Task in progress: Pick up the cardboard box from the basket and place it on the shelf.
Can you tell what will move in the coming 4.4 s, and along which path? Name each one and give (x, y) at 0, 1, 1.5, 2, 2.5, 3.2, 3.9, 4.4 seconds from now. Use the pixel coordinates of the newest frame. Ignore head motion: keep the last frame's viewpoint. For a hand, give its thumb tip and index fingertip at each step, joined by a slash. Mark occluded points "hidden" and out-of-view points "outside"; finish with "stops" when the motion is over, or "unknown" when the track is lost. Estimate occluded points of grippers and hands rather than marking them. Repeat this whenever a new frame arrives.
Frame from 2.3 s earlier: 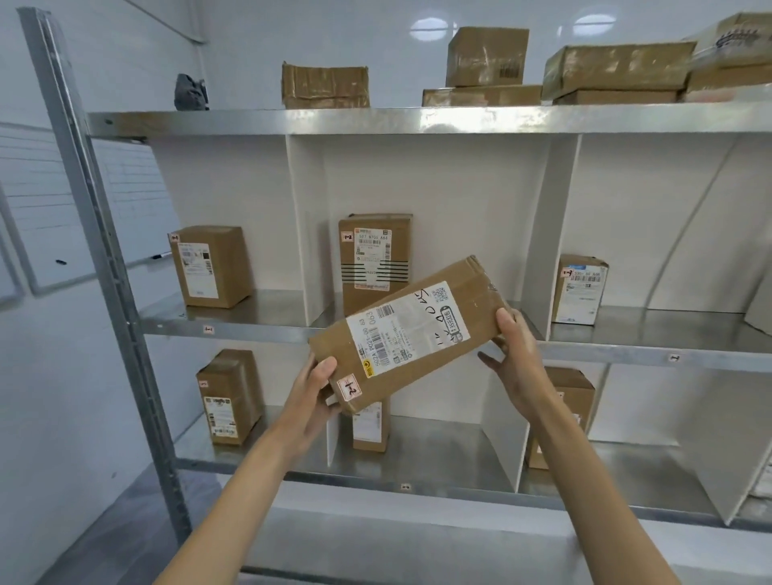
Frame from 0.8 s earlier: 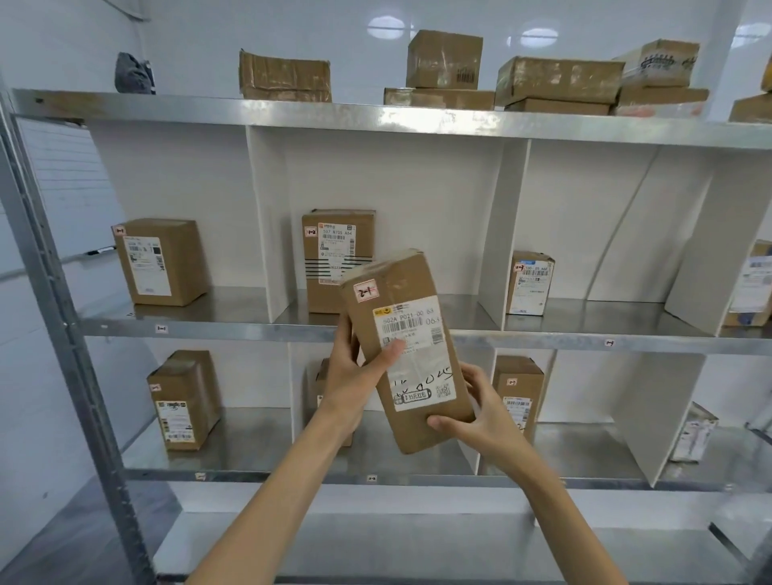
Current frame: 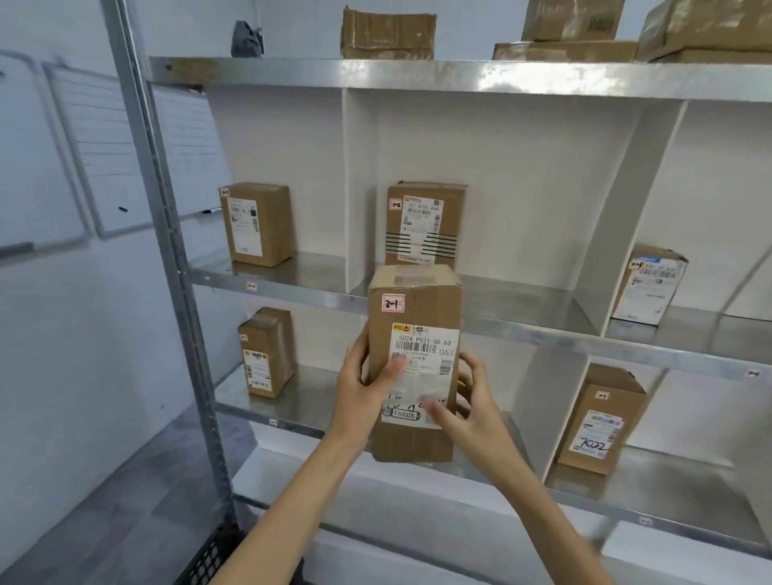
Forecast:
taped cardboard box with scribbled label: (414, 362) (280, 366) (306, 368) (320, 366) (327, 364) (322, 358) stops
left hand: (406, 356)/(387, 325) (270, 386)/(264, 366) (296, 381)/(291, 368) (308, 375)/(304, 358) (315, 368)/(312, 357) (278, 372)/(274, 366) outside outside
right hand: (420, 401)/(448, 351) (272, 392)/(303, 365) (320, 394)/(323, 378) (329, 386)/(338, 371) (333, 385)/(341, 367) (311, 378)/(331, 366) (160, 567)/(165, 539) outside

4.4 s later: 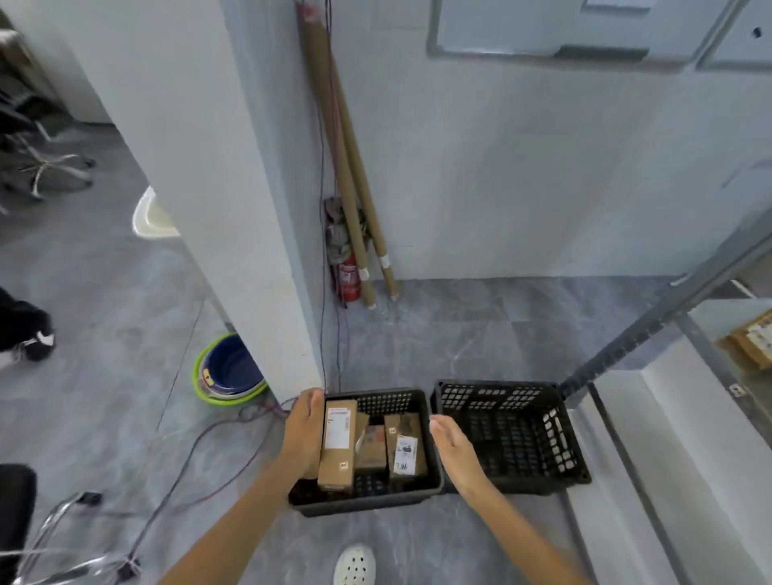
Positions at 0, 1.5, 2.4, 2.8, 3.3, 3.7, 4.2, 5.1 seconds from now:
tall cardboard box with white label: (338, 444) (375, 391) (649, 201) (767, 178) outside outside outside hidden
left hand: (318, 392)/(327, 395) (367, 428)/(364, 427) (626, 214)/(573, 186) outside/(685, 173) outside/(744, 194) outside outside unknown
right hand: (430, 422)/(424, 421) (395, 404)/(398, 396) (702, 255)/(689, 230) outside outside outside unknown

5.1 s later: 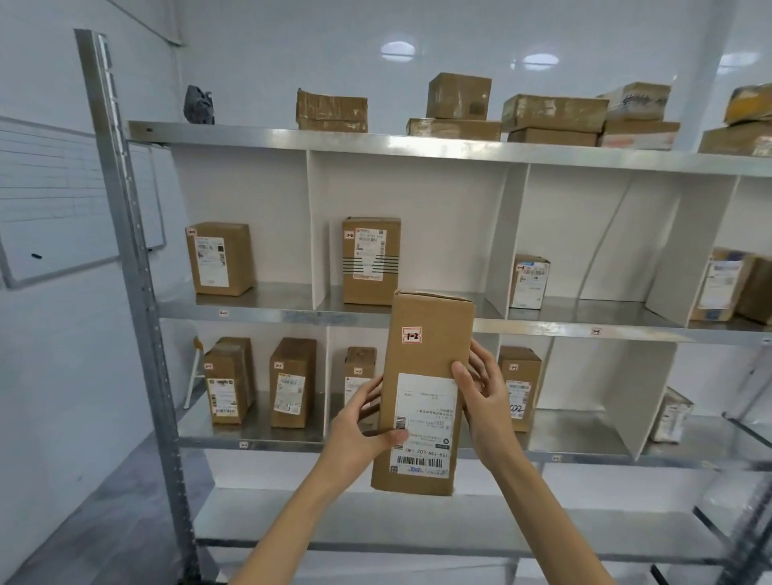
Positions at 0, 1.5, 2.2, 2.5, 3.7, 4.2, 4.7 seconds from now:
tall cardboard box with white label: (423, 393) (456, 262) (455, 259) (455, 258) (462, 255) stops
left hand: (412, 432)/(389, 379) (444, 285)/(432, 258) (447, 281)/(436, 254) (448, 280)/(436, 253) (448, 262)/(430, 250) (361, 292)/(337, 277) outside
right hand: (448, 365)/(460, 338) (459, 273)/(477, 244) (459, 271)/(470, 245) (459, 270)/(471, 245) (475, 261)/(483, 245) (391, 295)/(385, 274) (143, 569)/(109, 530)

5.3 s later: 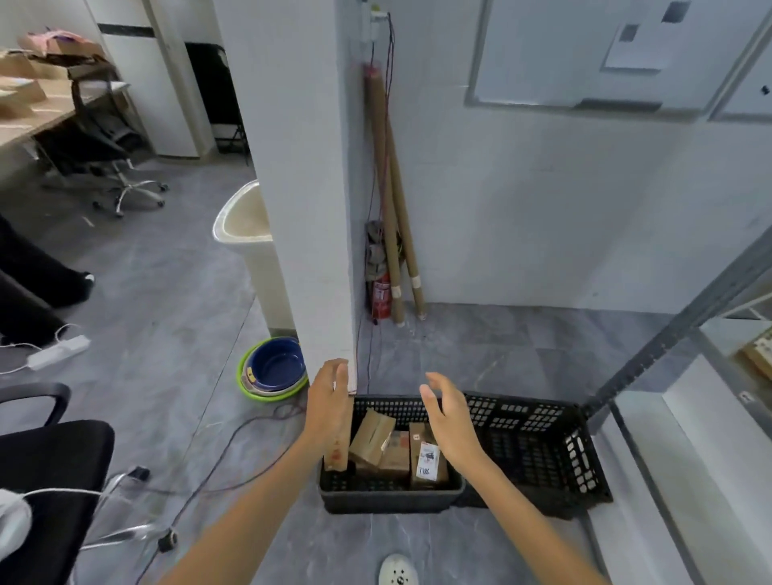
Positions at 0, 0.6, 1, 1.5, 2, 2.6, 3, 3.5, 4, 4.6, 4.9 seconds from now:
cardboard box with red writing: (340, 444) (340, 444) (340, 439) (355, 446) (417, 318) (646, 230) outside outside outside hidden outside
left hand: (342, 366)/(351, 366) (329, 383)/(336, 386) (327, 430)/(317, 427) (339, 430)/(344, 433) (404, 313)/(395, 312) (676, 240)/(639, 242) outside outside outside unknown
right hand: (421, 386)/(423, 371) (377, 390)/(374, 393) (347, 424)/(351, 426) (358, 434)/(358, 432) (415, 314)/(423, 307) (708, 275)/outside outside unknown

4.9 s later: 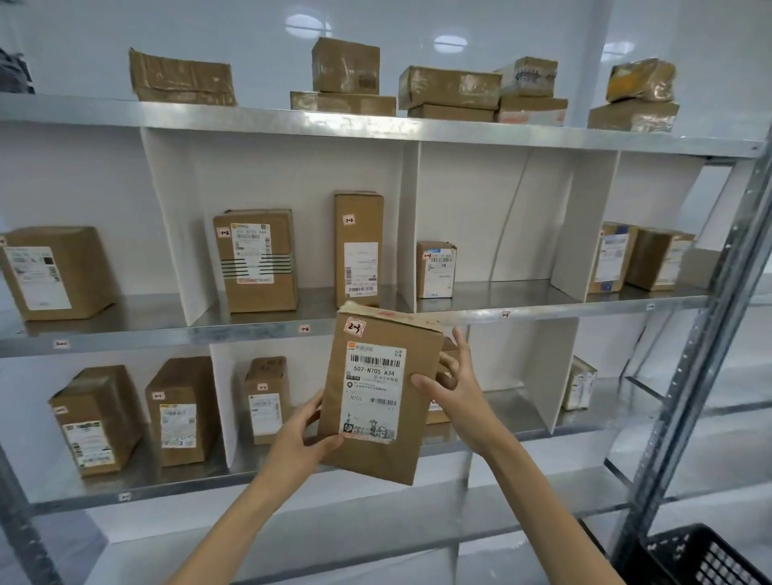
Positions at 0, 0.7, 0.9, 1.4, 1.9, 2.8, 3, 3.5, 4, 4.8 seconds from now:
cardboard box with red writing: (379, 393) (432, 443) (461, 446) (540, 407) (535, 371) (518, 374) (517, 370) (516, 371) (520, 365) (538, 349)
left hand: (345, 438)/(335, 388) (378, 430)/(395, 439) (406, 436)/(426, 442) (492, 415)/(499, 400) (502, 388)/(502, 372) (485, 373)/(497, 388) (488, 373)/(501, 383) (488, 362)/(495, 372) (489, 364)/(500, 367) (468, 368)/(473, 365)
right hand: (407, 378)/(449, 325) (460, 424)/(477, 409) (487, 427)/(500, 416) (561, 399)/(568, 386) (556, 384)/(555, 362) (539, 391)/(532, 379) (532, 385)/(530, 369) (530, 380)/(526, 368) (526, 382)/(532, 366) (509, 370)/(495, 359)

